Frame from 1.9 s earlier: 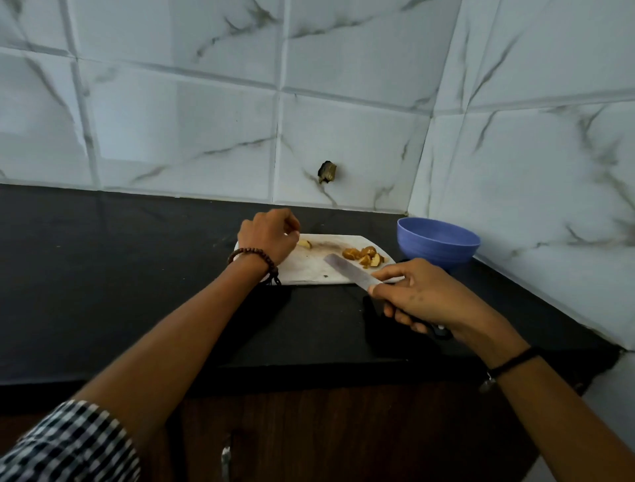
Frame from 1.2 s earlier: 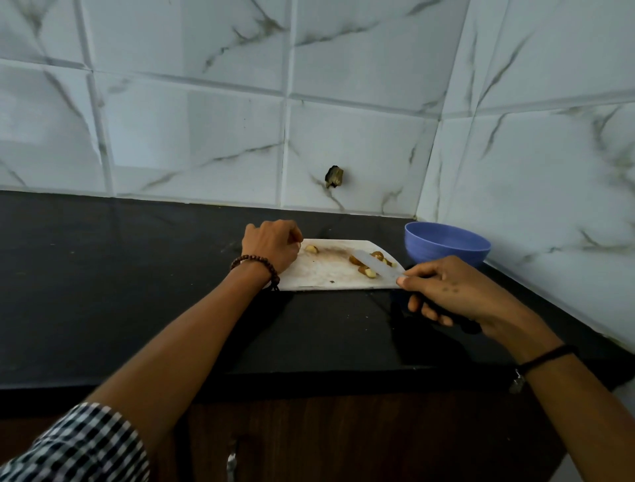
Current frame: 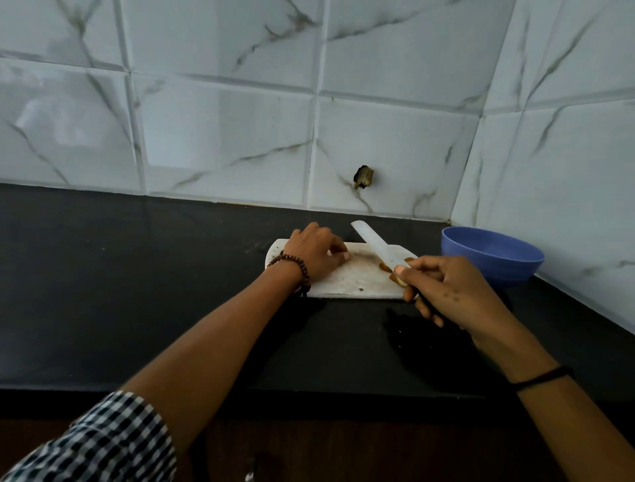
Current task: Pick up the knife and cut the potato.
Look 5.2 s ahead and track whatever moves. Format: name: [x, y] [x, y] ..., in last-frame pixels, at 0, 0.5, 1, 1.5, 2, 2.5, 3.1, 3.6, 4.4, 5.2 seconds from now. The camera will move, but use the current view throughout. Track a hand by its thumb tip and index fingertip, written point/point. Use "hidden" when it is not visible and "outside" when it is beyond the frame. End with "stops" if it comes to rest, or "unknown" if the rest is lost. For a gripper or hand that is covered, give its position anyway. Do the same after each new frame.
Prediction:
black-handled kitchen knife: [393, 261] [394, 264] [393, 279] [387, 282] [377, 281] [379, 290] [418, 289] [403, 294] [385, 295] [413, 293]
cut potato piece: [343, 255] [361, 273] [364, 273] [363, 273] [362, 273] [359, 272] [360, 271] [363, 274] [364, 273] [367, 270]
left hand: [350, 250]/[347, 248] [358, 252]/[362, 253] [363, 270]/[357, 267] [362, 271]/[354, 268] [360, 270]/[355, 268] [361, 268]/[354, 265] [349, 258]/[358, 259] [363, 271]/[359, 266] stops
right hand: [397, 266]/[394, 268] [397, 269]/[394, 270] [394, 280]/[393, 266] [385, 282]/[383, 260] [376, 284]/[379, 278] [382, 295]/[389, 293] [414, 294]/[411, 263] [400, 297]/[398, 267] [384, 309]/[391, 297] [410, 296]/[406, 266]

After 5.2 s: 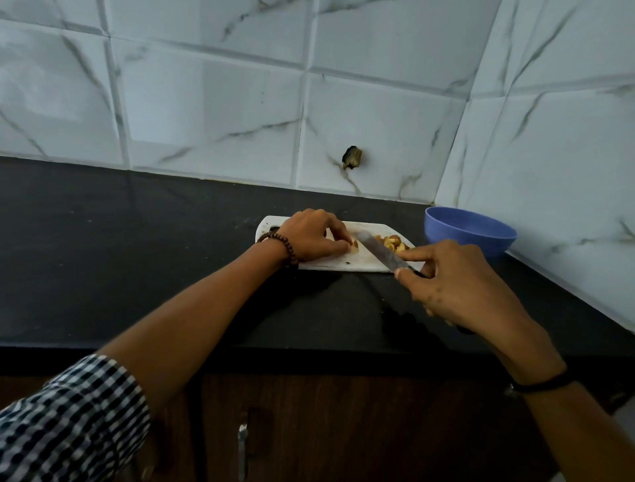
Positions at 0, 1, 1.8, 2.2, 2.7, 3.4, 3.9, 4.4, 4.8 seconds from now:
black-handled kitchen knife: [396, 264] [380, 267] [373, 264] [398, 263] [406, 250] [396, 250] [383, 257] [373, 259] [367, 257]
small brown potato: hidden hidden hidden [300, 220] [300, 220] [311, 224] [341, 248] stops
left hand: [350, 244]/[350, 242] [353, 247]/[348, 244] [305, 212]/[310, 211] [271, 202]/[282, 203] [299, 211]/[299, 201] [314, 225]/[311, 218] [337, 251]/[342, 241] [339, 250]/[337, 243] [340, 252]/[337, 245]
right hand: [393, 267]/[390, 240] [379, 269]/[379, 242] [370, 264]/[367, 242] [398, 264]/[401, 244] [406, 253]/[406, 236] [397, 254]/[400, 236] [387, 258]/[387, 243] [370, 259]/[372, 240] [363, 264]/[370, 259]

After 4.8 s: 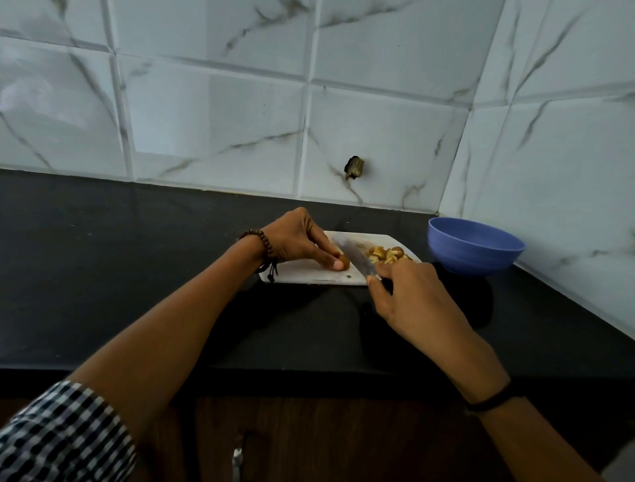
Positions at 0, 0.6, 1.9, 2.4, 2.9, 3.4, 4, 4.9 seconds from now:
black-handled kitchen knife: [368, 270] [356, 269] [343, 242] [312, 206] [311, 211] [354, 241] [361, 270] [357, 275]
small brown potato: [343, 262] [343, 262] [329, 260] [325, 256] [322, 260] [338, 263] stops
left hand: [341, 266]/[338, 258] [341, 266]/[340, 257] [327, 263]/[323, 254] [326, 251]/[328, 249] [324, 241]/[318, 250] [339, 264]/[339, 255] stops
right hand: [364, 278]/[372, 272] [359, 275]/[363, 276] [336, 263]/[356, 250] [310, 224]/[315, 217] [309, 217]/[318, 225] [355, 243]/[357, 253] [358, 269]/[359, 276] [359, 291]/[369, 288]

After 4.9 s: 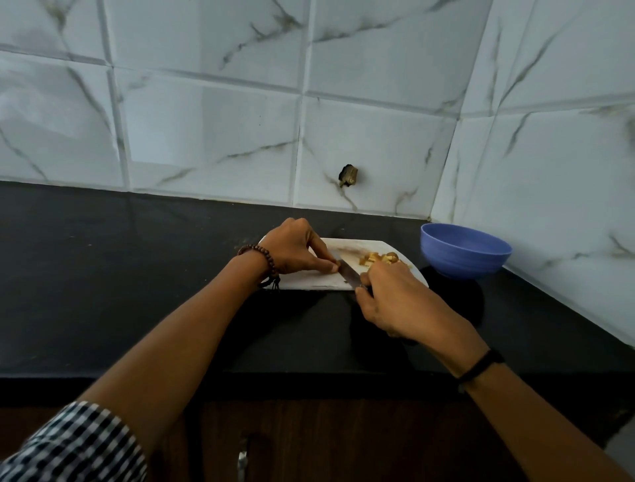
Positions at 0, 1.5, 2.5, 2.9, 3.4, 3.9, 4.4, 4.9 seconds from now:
black-handled kitchen knife: [354, 280] [352, 246] [361, 242] [364, 240] [356, 261] [354, 259] [349, 262] [382, 279]
right hand: [357, 296]/[366, 293] [343, 262]/[348, 253] [348, 266]/[357, 252] [354, 248]/[360, 250] [354, 259]/[356, 273] [353, 258]/[362, 270] [351, 267]/[357, 270] [385, 277]/[392, 284]

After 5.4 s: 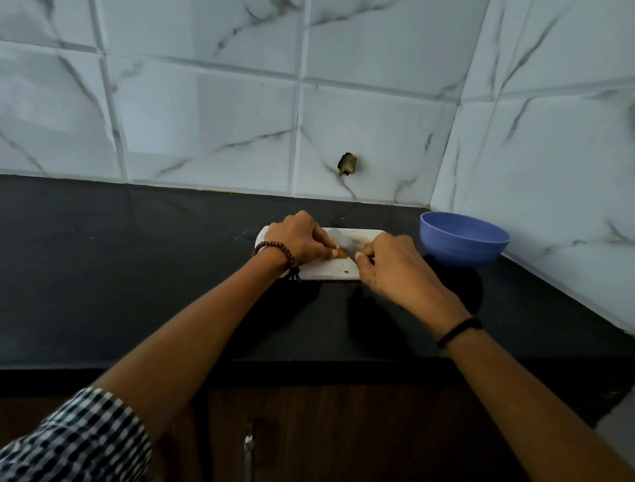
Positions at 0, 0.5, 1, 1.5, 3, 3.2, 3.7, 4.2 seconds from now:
black-handled kitchen knife: [356, 253] [348, 254] [354, 268] [376, 257] [367, 238] [368, 240] stops
potato half: hidden hidden hidden hidden [297, 231] [299, 234] [327, 251] [330, 256]
left hand: [341, 251]/[335, 249] [337, 250]/[334, 247] [338, 251]/[333, 247] [324, 236]/[325, 237] [298, 227]/[303, 216] [302, 230]/[301, 226] [323, 226]/[329, 225] [331, 247]/[331, 247]
right hand: [357, 250]/[366, 262] [353, 258]/[358, 265] [355, 281]/[361, 267] [378, 258]/[384, 264] [367, 240]/[366, 243] [367, 242]/[367, 244] [369, 245]/[372, 246] [369, 245]/[372, 247]

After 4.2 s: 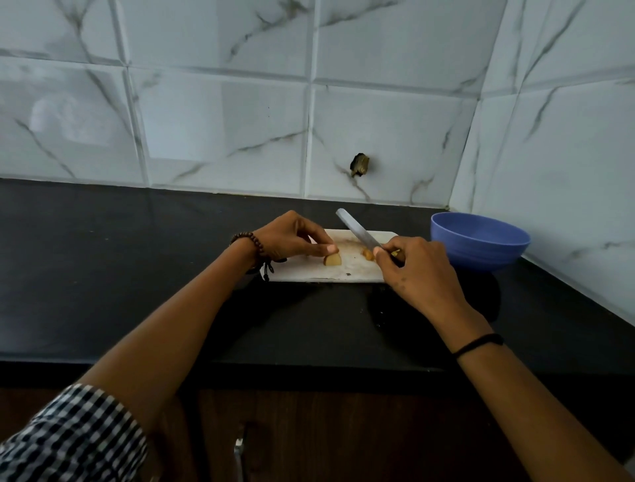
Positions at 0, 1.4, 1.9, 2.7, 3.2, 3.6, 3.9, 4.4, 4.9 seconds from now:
black-handled kitchen knife: [373, 244] [350, 258] [340, 262] [378, 264] [343, 231] [310, 211] [328, 209] [371, 241] [368, 265]
potato half: [332, 258] [333, 258] [332, 258] [331, 256] hidden hidden hidden [344, 257] [350, 261]
left hand: [333, 249]/[333, 249] [335, 261]/[331, 253] [332, 261]/[331, 251] [329, 258]/[329, 251] [314, 214]/[307, 219] [300, 206]/[295, 210] [311, 223]/[305, 225] [345, 255]/[346, 252] [350, 256]/[350, 253]
right hand: [372, 247]/[377, 249] [350, 257]/[355, 270] [342, 270]/[349, 265] [377, 269]/[382, 267] [329, 256]/[343, 245] [299, 237]/[311, 227] [320, 226]/[328, 224] [367, 246]/[369, 259] [363, 264]/[365, 260]

